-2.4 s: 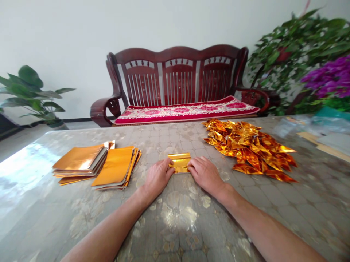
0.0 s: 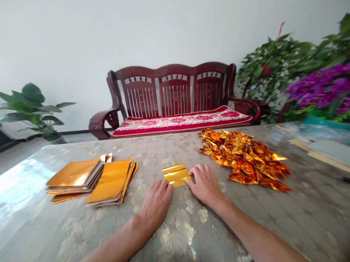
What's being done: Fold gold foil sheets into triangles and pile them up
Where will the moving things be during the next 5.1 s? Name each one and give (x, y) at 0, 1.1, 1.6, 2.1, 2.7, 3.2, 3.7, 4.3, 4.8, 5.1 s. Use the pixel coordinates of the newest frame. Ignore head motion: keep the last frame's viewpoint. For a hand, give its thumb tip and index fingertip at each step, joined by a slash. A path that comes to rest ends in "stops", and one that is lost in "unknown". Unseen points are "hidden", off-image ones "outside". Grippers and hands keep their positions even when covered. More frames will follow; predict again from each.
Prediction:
gold foil sheet: (177, 175) (176, 177) (175, 177) (175, 168) (174, 168) (175, 175) stops
left hand: (168, 192)/(170, 194) (172, 188)/(171, 190) (171, 187)/(167, 168) (169, 178)/(166, 179) (167, 176)/(157, 160) (172, 184)/(174, 183) (170, 182)/(170, 186) (168, 177)/(171, 176) stops
right hand: (189, 178)/(191, 176) (190, 177)/(188, 177) (189, 177)/(186, 175) (186, 176)/(187, 163) (185, 173)/(184, 175) (181, 180)/(183, 183) (183, 181)/(184, 185) (183, 176)/(181, 176) stops

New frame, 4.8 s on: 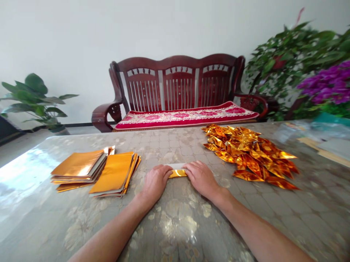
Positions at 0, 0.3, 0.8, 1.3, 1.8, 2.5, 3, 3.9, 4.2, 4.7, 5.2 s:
left hand: (171, 171)/(173, 173) (171, 171)/(172, 172) (170, 172)/(170, 168) (172, 184)/(177, 176) (180, 193)/(181, 175) (180, 195)/(181, 175) (173, 199)/(171, 178) (169, 179)/(169, 172) (169, 177)/(167, 172) (170, 176)/(169, 177) (171, 175)/(167, 179)
right hand: (185, 170)/(182, 170) (185, 170)/(182, 169) (186, 170)/(185, 168) (189, 166)/(187, 170) (187, 170)/(187, 171) (181, 183)/(176, 177) (187, 182)/(184, 177) (186, 175)/(185, 174) stops

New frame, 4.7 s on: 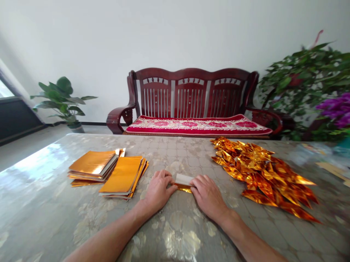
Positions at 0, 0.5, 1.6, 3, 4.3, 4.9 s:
gold foil sheet: (184, 183) (183, 184) (186, 183) (181, 189) (180, 191) (177, 191)
left hand: (175, 186)/(174, 187) (177, 185)/(172, 188) (176, 187)/(174, 185) (182, 188)/(187, 174) (173, 198)/(174, 202) (168, 190)/(164, 198)
right hand: (192, 186)/(191, 188) (192, 185)/(193, 188) (197, 186)/(198, 186) (202, 184)/(197, 170) (190, 191)/(189, 196) (188, 189)/(192, 194)

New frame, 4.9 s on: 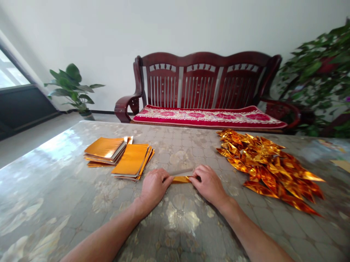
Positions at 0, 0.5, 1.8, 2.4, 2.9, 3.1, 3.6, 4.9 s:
left hand: (172, 176)/(169, 183) (171, 178)/(168, 183) (176, 187)/(179, 183) (175, 193)/(178, 188) (175, 191)/(180, 184) (179, 188)/(183, 190) (170, 178)/(180, 179) (172, 177)/(179, 177)
right hand: (191, 176)/(195, 181) (191, 175)/(194, 179) (191, 175)/(197, 175) (187, 176)/(194, 174) (196, 171)/(199, 170) (184, 183)/(184, 184) (186, 181)/(186, 184) (185, 180)/(186, 184)

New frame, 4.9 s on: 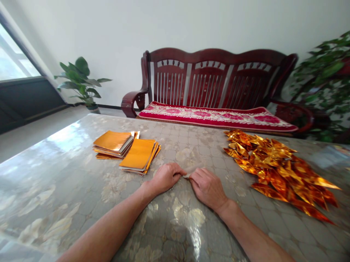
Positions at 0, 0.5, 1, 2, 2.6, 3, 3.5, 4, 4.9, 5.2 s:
left hand: (178, 174)/(186, 174) (177, 175)/(186, 176) (178, 177)/(186, 177) (184, 176)/(185, 178) (182, 175)/(184, 178) (182, 176)/(183, 178) (183, 175)/(183, 179) (185, 176)/(182, 179) (187, 185)/(190, 183) (187, 186)/(191, 183)
right hand: (192, 177)/(192, 182) (190, 175)/(192, 180) (192, 176)/(193, 182) (193, 175)/(194, 180) (193, 174)/(193, 178) stops

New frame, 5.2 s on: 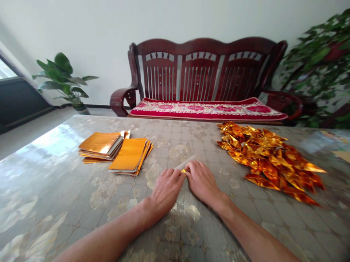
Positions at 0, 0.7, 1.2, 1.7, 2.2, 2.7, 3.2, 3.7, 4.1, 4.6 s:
left hand: (181, 183)/(185, 179) (171, 169)/(175, 167) (175, 182)/(183, 175) (177, 169)/(176, 170) (175, 169)/(174, 172) (177, 170)/(174, 172) (175, 170)/(175, 171) (178, 178)/(177, 180) (187, 174)/(193, 172) (189, 180)/(192, 178)
right hand: (189, 171)/(187, 172) (188, 171)/(187, 174) (189, 173)/(187, 176) (183, 174)/(188, 174) (183, 170)/(187, 172) (183, 170)/(187, 172) (185, 171)/(188, 173) (190, 173)/(186, 173) (196, 172)/(187, 174) (198, 166)/(189, 166)

